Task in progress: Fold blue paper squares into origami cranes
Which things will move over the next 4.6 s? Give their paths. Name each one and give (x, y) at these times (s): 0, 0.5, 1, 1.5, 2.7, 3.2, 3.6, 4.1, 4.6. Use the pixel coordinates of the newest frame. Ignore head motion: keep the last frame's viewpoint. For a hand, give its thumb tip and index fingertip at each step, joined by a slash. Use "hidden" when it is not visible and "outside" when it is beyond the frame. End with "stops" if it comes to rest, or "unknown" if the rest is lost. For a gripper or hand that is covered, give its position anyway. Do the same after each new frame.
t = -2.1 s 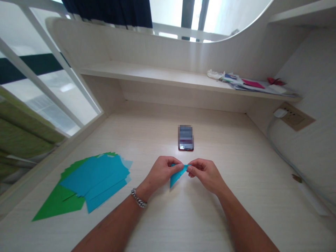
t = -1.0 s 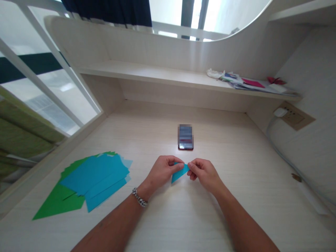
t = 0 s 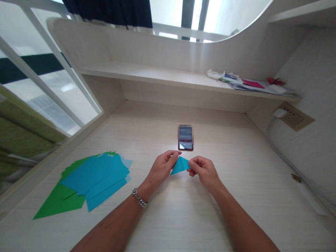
left hand: (180, 155)/(183, 155) (184, 162)/(184, 165) (185, 162)/(187, 162) (184, 164)/(183, 163) (185, 164)/(185, 164) (181, 160)/(181, 163) (178, 156)/(177, 159) (182, 160)/(182, 162) (183, 160)/(183, 162)
right hand: (189, 162)/(189, 167) (187, 164)/(186, 168) (188, 164)/(187, 166) (189, 164)/(186, 163) (185, 166)/(185, 166) (186, 167)/(186, 170) (193, 161)/(192, 165) (191, 169)/(189, 171) (188, 166)/(189, 167)

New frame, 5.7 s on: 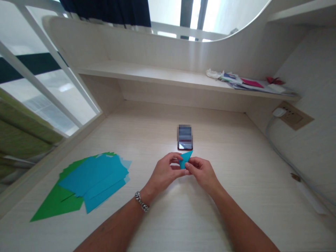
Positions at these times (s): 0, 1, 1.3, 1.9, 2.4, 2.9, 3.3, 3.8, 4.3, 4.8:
folded blue origami paper: (185, 159) (188, 161) (190, 162) (188, 170) (186, 171) (182, 163) (181, 161) (183, 162) (184, 162) (184, 166)
left hand: (188, 171)/(183, 160) (187, 171)/(184, 162) (182, 159)/(184, 155) (186, 165)/(186, 160) (184, 165)/(184, 162) (180, 158)/(179, 156) (181, 158)/(178, 154) (178, 154)/(178, 152) (183, 162)/(183, 160) (185, 166)/(183, 164)

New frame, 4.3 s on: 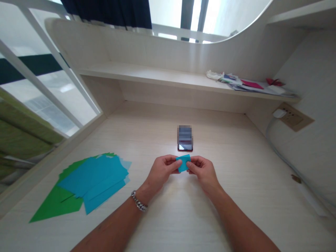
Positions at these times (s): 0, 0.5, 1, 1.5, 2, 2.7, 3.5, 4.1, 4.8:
left hand: (184, 163)/(183, 161) (185, 166)/(183, 165) (187, 167)/(183, 169) (185, 163)/(183, 164) (187, 171)/(185, 164) (188, 166)/(185, 166) (187, 166)/(185, 166) (190, 172)/(188, 164) (183, 160)/(187, 167)
right hand: (187, 163)/(187, 161) (188, 165)/(188, 162) (186, 164)/(188, 165) (189, 161)/(190, 158) (189, 163)/(193, 156) (188, 163)/(187, 163) (188, 163)/(189, 166) (189, 160)/(190, 164) (190, 160)/(190, 162)

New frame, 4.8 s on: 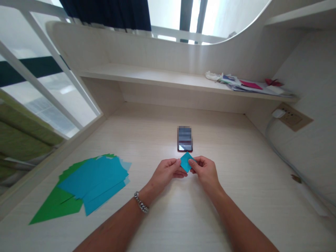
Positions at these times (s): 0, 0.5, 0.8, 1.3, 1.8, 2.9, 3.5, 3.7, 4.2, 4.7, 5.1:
folded blue origami paper: (186, 162) (183, 161) (181, 167) (182, 167) (182, 168) (183, 172) stops
left hand: (183, 160)/(186, 168) (183, 163)/(183, 166) (181, 160)/(180, 167) (182, 163)/(182, 164) (184, 165)/(182, 165) (183, 168)/(183, 166) (182, 167)/(182, 165) (181, 169)/(182, 167) (179, 168)/(183, 166) (178, 167)/(183, 165) (177, 166)/(182, 165)
right hand: (189, 161)/(190, 163) (182, 167)/(184, 171) (180, 173)/(185, 177) (186, 164)/(187, 168) (187, 163)/(187, 165) (185, 168)/(185, 168) (186, 170)/(185, 165) (187, 171)/(185, 166) stops

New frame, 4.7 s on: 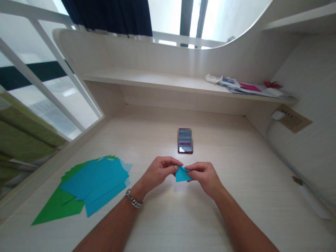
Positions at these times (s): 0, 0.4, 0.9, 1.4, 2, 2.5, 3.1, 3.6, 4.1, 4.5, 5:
left hand: (179, 168)/(183, 166) (178, 167)/(183, 167) (179, 167)/(183, 166) (182, 165)/(184, 162) (182, 167)/(182, 163) (181, 164)/(181, 161) (182, 165)/(182, 162) (182, 164)/(180, 160) (180, 166)/(181, 159) (181, 163)/(181, 159) (183, 169)/(180, 164)
right hand: (187, 173)/(185, 168) (188, 172)/(185, 169) (185, 172)/(185, 170) (184, 171)/(183, 169) (184, 172)/(182, 170) (183, 172)/(184, 168) (182, 172)/(186, 170) (183, 173)/(186, 171) (184, 172)/(187, 171) (183, 172)/(187, 171) (182, 172)/(182, 177)

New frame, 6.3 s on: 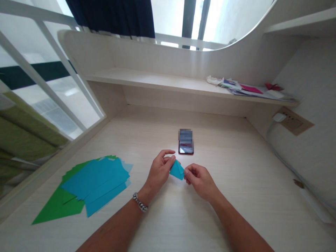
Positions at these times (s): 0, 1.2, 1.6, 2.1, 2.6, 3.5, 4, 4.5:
folded blue origami paper: (177, 170) (183, 172) (183, 175) stops
left hand: (176, 157)/(175, 154) (188, 171)/(185, 171) (187, 172)/(186, 170) (188, 174)/(186, 176) (188, 175)/(187, 178) (185, 175)/(188, 172) (186, 171)/(187, 168) (187, 174)/(185, 167)
right hand: (184, 171)/(185, 176) (188, 170)/(189, 169) (189, 172)/(189, 169) (191, 170)/(190, 167) (189, 170)/(187, 170) (189, 172)/(187, 172) (189, 172)/(186, 172) (187, 174)/(184, 172)

